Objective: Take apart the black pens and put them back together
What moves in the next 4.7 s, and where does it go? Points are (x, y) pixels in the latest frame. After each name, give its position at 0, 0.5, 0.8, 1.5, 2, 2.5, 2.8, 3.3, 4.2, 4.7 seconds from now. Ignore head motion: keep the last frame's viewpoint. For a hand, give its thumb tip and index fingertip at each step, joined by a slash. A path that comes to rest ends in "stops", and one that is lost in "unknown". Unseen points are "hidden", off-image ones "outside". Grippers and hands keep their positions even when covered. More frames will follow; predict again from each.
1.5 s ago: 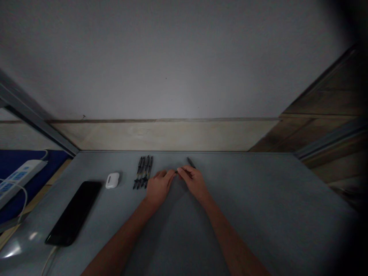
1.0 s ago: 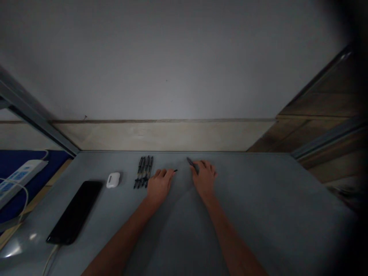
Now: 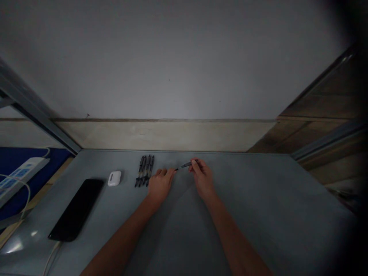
black pen grip section: (188, 164) (183, 170) hidden hidden hidden hidden hidden hidden hidden hidden
left hand: (174, 173)/(173, 173) (178, 176)/(174, 171) stops
right hand: (194, 161)/(191, 161) (179, 168)/(181, 173) (180, 169)/(183, 177) (181, 169)/(185, 179) (181, 169)/(186, 182) (180, 170)/(185, 182) (179, 170)/(184, 179) (181, 169)/(186, 179) (180, 170)/(182, 178) (180, 171)/(185, 180)

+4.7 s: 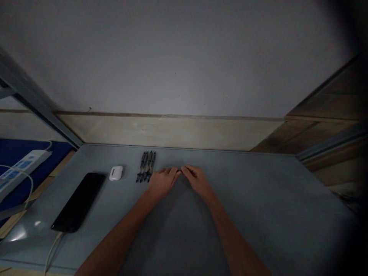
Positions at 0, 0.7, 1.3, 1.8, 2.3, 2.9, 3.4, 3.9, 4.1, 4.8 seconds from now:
black click pen: (179, 170) (180, 171) (179, 170) (177, 168) (174, 164) (187, 170) (191, 169) stops
black pen grip section: hidden hidden hidden (184, 163) (165, 158) (176, 175) hidden hidden hidden hidden
left hand: (180, 174)/(176, 172) (181, 176)/(177, 174) (180, 174)/(177, 172) (179, 171)/(180, 169) (173, 163)/(173, 162) (183, 174)/(185, 173) (183, 173)/(184, 179) (180, 168)/(183, 178) (174, 163)/(182, 174) (171, 162)/(182, 175)
right hand: (182, 168)/(187, 177) (182, 167)/(187, 178) (180, 168)/(182, 175) (185, 164)/(183, 169) (180, 169)/(177, 166) (205, 156)/(195, 160) (210, 157)/(206, 164) (212, 158)/(209, 169) stops

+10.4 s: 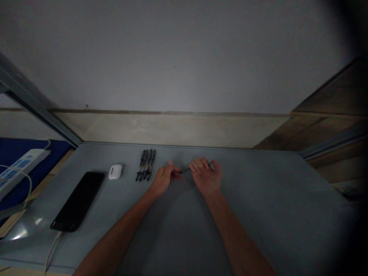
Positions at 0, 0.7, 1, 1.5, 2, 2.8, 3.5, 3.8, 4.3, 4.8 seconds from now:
black click pen: (191, 168) (191, 167) (191, 168) (191, 167) (180, 159) hidden hidden hidden hidden hidden
bunch of black pens: (146, 165) (146, 165) (146, 165) (146, 165) (146, 165) (150, 160) (176, 173) (178, 173) (175, 168) (173, 169)
left hand: (171, 161)/(182, 173) (172, 161)/(182, 172) (172, 161)/(182, 172) (181, 169)/(182, 177) (168, 162)/(169, 159) (157, 160)/(149, 152) (181, 181)/(186, 167) (182, 181)/(190, 169) (181, 179)/(188, 165) (181, 177)/(186, 164)
right hand: (213, 158)/(210, 169) (213, 159)/(209, 168) (213, 158)/(210, 168) (214, 155)/(207, 165) (198, 156)/(191, 156) (161, 188)/(155, 176) (199, 158)/(195, 161) (201, 157)/(195, 160) (204, 156)/(191, 151) (201, 157)/(188, 151)

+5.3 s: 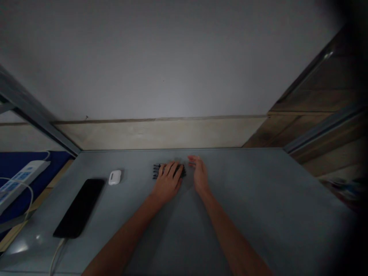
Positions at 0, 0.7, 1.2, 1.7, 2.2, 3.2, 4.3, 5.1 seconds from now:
black click pen: hidden (170, 177) (170, 183) (176, 179) (175, 175) (176, 176) (175, 177) (163, 173)
left hand: (181, 179)/(184, 167) (153, 166)/(157, 163) (147, 165)/(152, 162) (176, 182)/(176, 177) (172, 177)/(174, 173) (174, 179)/(173, 177) (175, 181)/(173, 180) (167, 172)/(167, 176)
right hand: (199, 158)/(189, 157) (184, 167)/(183, 167) (176, 181)/(177, 179) (179, 181)/(179, 178) (180, 179)/(174, 177) (179, 177)/(179, 183) (181, 176)/(177, 178) (196, 165)/(194, 161)

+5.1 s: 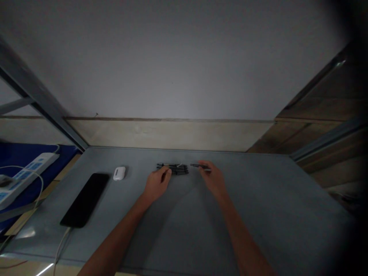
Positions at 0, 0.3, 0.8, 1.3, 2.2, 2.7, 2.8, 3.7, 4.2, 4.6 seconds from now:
black click pen: (167, 172) (166, 174) (169, 179) (161, 172) stops
black pen grip section: (198, 166) (197, 168) (191, 169) (191, 169) (191, 169) hidden hidden hidden hidden hidden
left hand: (170, 171)/(170, 175) (171, 171)/(171, 177) (177, 177)/(171, 181) (170, 168)/(168, 177) (170, 168)/(170, 174) (168, 166)/(168, 174) (169, 167)/(169, 175) (169, 169)/(171, 174) (167, 167)/(165, 176) (166, 167)/(167, 175)
right hand: (200, 166)/(198, 163) (196, 169)/(195, 165) (192, 168)/(189, 178) (190, 170)/(190, 176) (193, 166)/(196, 180) (191, 169)/(190, 172) (192, 168)/(191, 175) (193, 167)/(194, 178) (191, 170)/(189, 172) (190, 170)/(189, 174)

